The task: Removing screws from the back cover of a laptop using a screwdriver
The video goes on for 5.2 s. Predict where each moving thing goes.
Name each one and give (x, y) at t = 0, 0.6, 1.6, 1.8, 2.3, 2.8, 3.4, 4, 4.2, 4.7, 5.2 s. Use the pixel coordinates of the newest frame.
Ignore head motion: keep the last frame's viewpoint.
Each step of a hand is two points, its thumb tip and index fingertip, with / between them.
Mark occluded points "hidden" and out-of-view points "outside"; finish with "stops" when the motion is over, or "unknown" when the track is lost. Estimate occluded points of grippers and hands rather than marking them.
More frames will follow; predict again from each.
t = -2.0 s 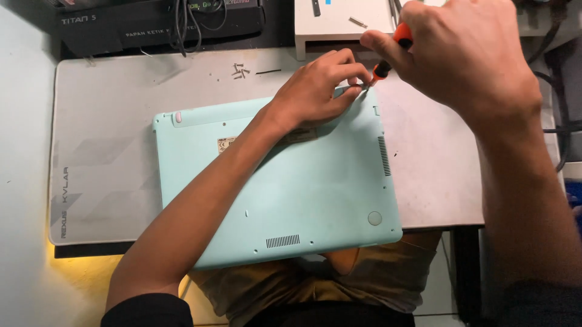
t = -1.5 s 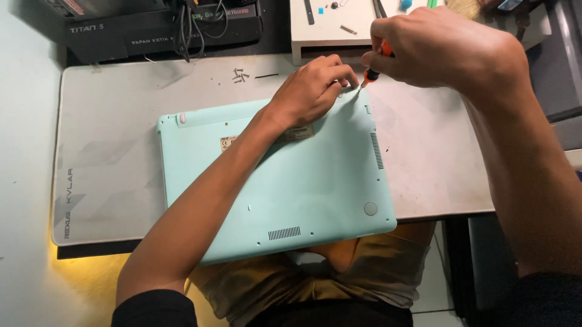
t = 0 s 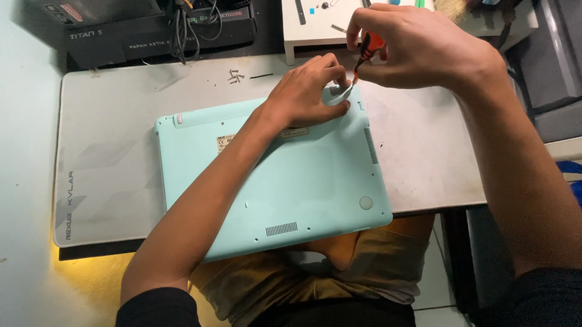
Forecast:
orange and black screwdriver: (367, 51) (365, 49) (367, 51) (367, 49) (371, 48) (376, 49) (377, 47) (409, 44) (413, 55) (397, 60) (402, 53)
left hand: (342, 106)/(340, 89) (343, 106)/(343, 86) (344, 105)/(341, 87) (343, 104)/(340, 88) (346, 106)/(342, 88) (345, 106)/(342, 88) (349, 103)/(347, 85) (352, 92)/(353, 88) (347, 92)/(347, 84) (346, 95)/(350, 82) (354, 87)/(355, 80)
right hand: (359, 72)/(361, 35) (358, 67)/(361, 31) (363, 38)/(375, 29) (342, 56)/(372, 23) (356, 61)/(373, 28) (367, 63)/(368, 30) (368, 43)/(376, 22) (403, 27)/(415, 22) (408, 42)/(416, 35) (388, 51)/(401, 44) (399, 42)/(408, 35)

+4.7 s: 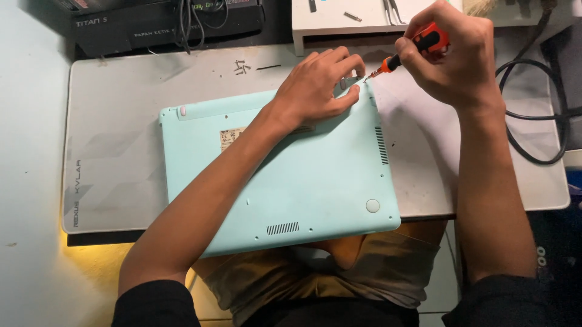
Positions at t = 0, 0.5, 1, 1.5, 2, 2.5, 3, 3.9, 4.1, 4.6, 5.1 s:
orange and black screwdriver: (409, 53) (414, 45) (414, 44) (393, 52) (349, 71) (340, 77) (313, 70) (296, 70) (296, 65) (309, 64) (276, 86)
left hand: (353, 89)/(357, 76) (361, 81)/(362, 74) (264, 70)/(253, 68) (223, 54)/(225, 52) (291, 160)/(279, 89) (295, 158)/(282, 85) (302, 155)/(294, 82) (291, 112)/(301, 73) (287, 112)/(292, 81) (287, 110)/(303, 84) (287, 92)/(283, 83)
right hand: (400, 42)/(414, 35) (412, 33)/(422, 26) (412, 25)/(425, 18) (391, 33)/(404, 29) (345, 59)/(360, 53) (333, 68)/(349, 61) (308, 64)/(322, 49) (263, 52)/(305, 48) (301, 82)/(278, 51) (302, 52)/(306, 39) (281, 87)/(273, 36)

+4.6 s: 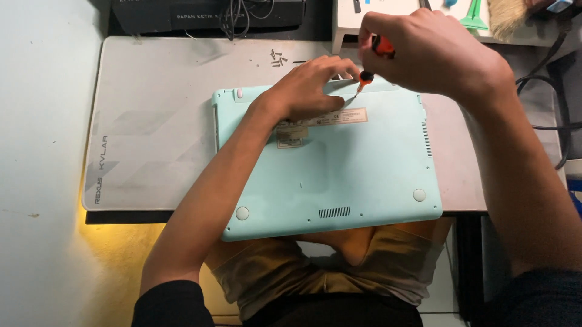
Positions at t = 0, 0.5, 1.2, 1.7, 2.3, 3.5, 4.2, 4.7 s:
orange and black screwdriver: (373, 62) (338, 78) (395, 58) (395, 69) (375, 64) (374, 55) (381, 62) (382, 62)
left hand: (335, 105)/(355, 82) (346, 87)/(346, 76) (352, 96)/(351, 87) (354, 99)/(355, 95) (348, 99)/(354, 90) (349, 97)/(353, 89) (351, 99)/(354, 90) (353, 99)/(355, 91)
right hand: (370, 49)/(374, 37) (344, 80)/(345, 29) (404, 44)/(408, 37) (404, 53)/(412, 47) (372, 51)/(389, 46) (370, 69)/(381, 35) (380, 53)/(386, 39) (380, 54)/(390, 37)

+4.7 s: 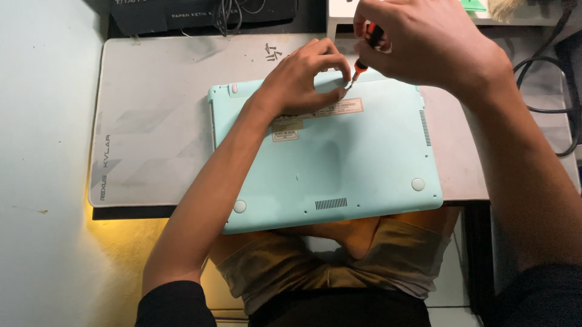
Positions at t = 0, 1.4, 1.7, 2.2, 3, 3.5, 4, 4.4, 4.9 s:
orange and black screwdriver: (367, 52) (372, 35) (320, 54) (302, 59) (270, 75) (269, 66) (275, 59) (265, 62) (263, 60)
left hand: (341, 91)/(342, 83) (268, 36)/(278, 28) (256, 56)/(260, 54) (257, 66)/(265, 67) (273, 75)/(263, 76) (254, 60)/(251, 59) (255, 67)/(259, 69) (254, 71)/(260, 66) (256, 76)/(254, 69)
right hand: (365, 43)/(374, 25) (366, 33)/(384, 3) (318, 51)/(325, 31) (298, 56)/(303, 43) (279, 61)/(304, 57) (281, 67)/(268, 67) (249, 48)/(280, 42) (230, 37)/(268, 34) (256, 58)/(265, 52)

